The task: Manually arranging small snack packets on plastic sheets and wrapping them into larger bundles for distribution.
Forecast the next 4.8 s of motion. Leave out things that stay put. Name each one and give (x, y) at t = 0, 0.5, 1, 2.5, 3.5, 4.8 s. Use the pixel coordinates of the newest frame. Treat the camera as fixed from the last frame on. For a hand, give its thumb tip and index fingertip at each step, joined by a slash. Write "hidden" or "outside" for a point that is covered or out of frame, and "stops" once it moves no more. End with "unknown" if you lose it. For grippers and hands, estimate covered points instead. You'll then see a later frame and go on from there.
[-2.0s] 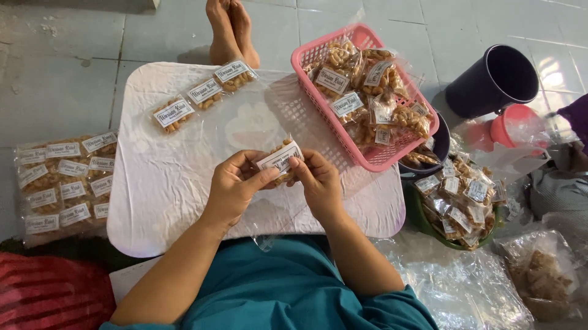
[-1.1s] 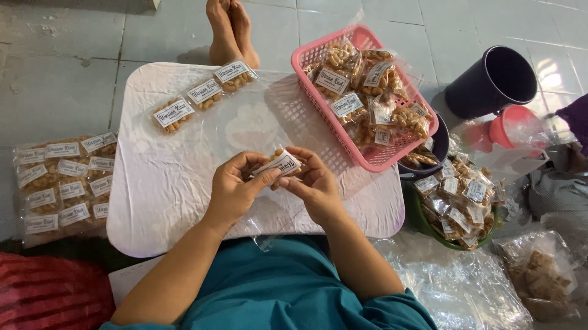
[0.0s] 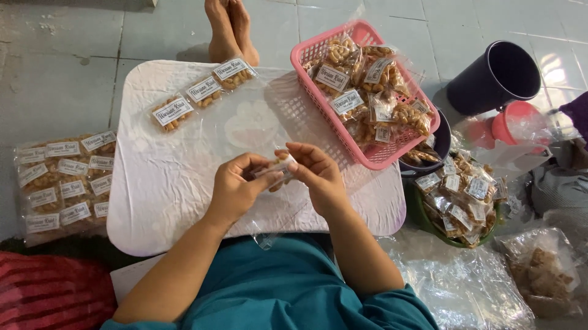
small snack packet with white label: (277, 170) (284, 171) (281, 173) (279, 194) (304, 194) (301, 193)
left hand: (280, 176)/(272, 168) (291, 185)/(280, 163) (282, 184)/(275, 151) (279, 189)/(281, 152) (284, 172)/(284, 159) (279, 172)/(286, 158)
right hand: (290, 165)/(289, 144) (293, 166)/(299, 150) (288, 187)/(290, 163) (300, 206)/(284, 202) (322, 208)/(311, 201) (313, 201)/(303, 196)

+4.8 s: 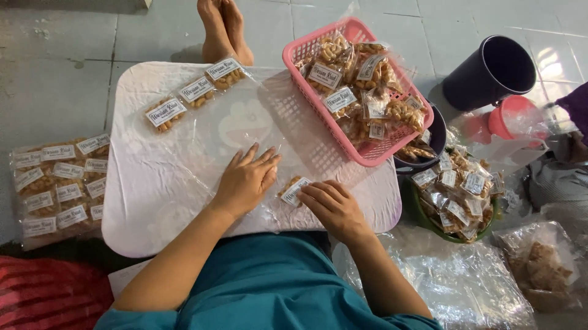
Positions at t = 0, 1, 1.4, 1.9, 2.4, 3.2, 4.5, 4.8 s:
small snack packet with white label: (295, 192) (287, 157) (285, 151) (272, 138) (253, 121) (239, 96) (248, 87) (246, 89)
left hand: (274, 172)/(280, 157) (288, 184)/(290, 166) (297, 242)/(299, 226) (299, 241)/(298, 224) (295, 236)/(297, 222) (297, 238)/(298, 224) (261, 126)/(250, 97) (263, 130)/(253, 101)
right hand: (307, 199)/(297, 194) (300, 180)/(293, 166) (300, 185)/(292, 161) (275, 180)/(283, 147) (255, 166)/(265, 132) (237, 139)/(246, 107) (253, 131)/(249, 104) (269, 169)/(266, 142)

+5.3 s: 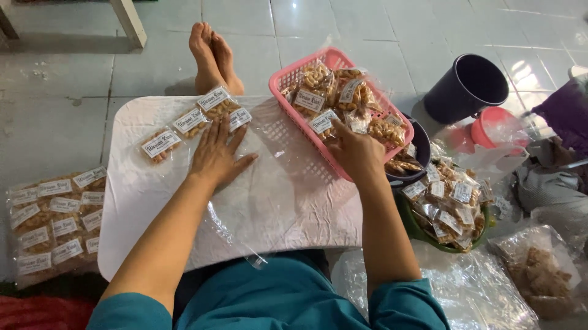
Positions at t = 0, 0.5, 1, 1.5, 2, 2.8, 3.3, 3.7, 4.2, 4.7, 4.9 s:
small snack packet with white label: (325, 125) (318, 119) (279, 167) (278, 195) (280, 194) (269, 183) (260, 193) (259, 194) (264, 194) (261, 184) (261, 179)
left hand: (256, 155)/(244, 126) (268, 142)/(270, 124) (267, 173)/(266, 162) (268, 208)/(267, 180) (268, 208)/(267, 193) (249, 178)/(264, 171) (253, 187)/(265, 169) (255, 192)/(265, 172) (265, 210)/(266, 177) (253, 187)/(249, 179) (255, 183)/(248, 180)
right hand: (332, 149)/(332, 122) (322, 143)/(316, 137) (301, 174)/(304, 156) (284, 192)/(284, 181) (286, 196)/(294, 186) (269, 196)/(281, 189) (258, 208)/(258, 185) (265, 215)/(265, 185) (283, 188)/(278, 185) (282, 203)/(280, 140) (271, 184)/(276, 144)

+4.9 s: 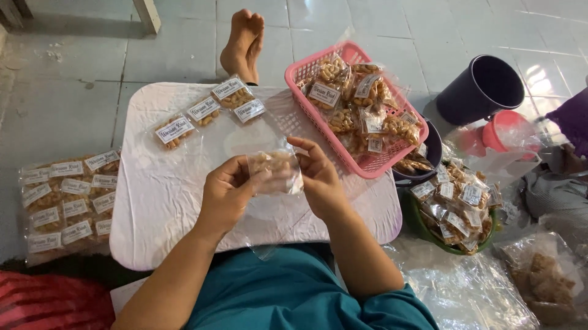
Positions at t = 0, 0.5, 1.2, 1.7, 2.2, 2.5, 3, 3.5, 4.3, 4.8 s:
small snack packet with white label: (274, 171) (274, 176) (270, 186) (262, 193) (276, 173) (274, 175) (289, 178) (309, 211) (255, 166) (227, 143)
left hand: (268, 175)/(261, 172) (272, 179)/(264, 172) (273, 188)/(267, 174) (266, 185)/(264, 163) (265, 183)/(262, 168) (264, 183)/(260, 175) (273, 183)/(270, 179) (274, 200)/(275, 178) (275, 190)/(278, 170) (275, 189)/(279, 166)
right hand: (284, 176)/(290, 137) (279, 181)/(286, 147) (270, 205)/(284, 154) (266, 208)/(264, 192) (291, 172)/(288, 161) (291, 177)/(296, 153) (296, 193)/(290, 190) (314, 226)/(308, 220) (273, 201)/(266, 187) (241, 175)/(223, 155)

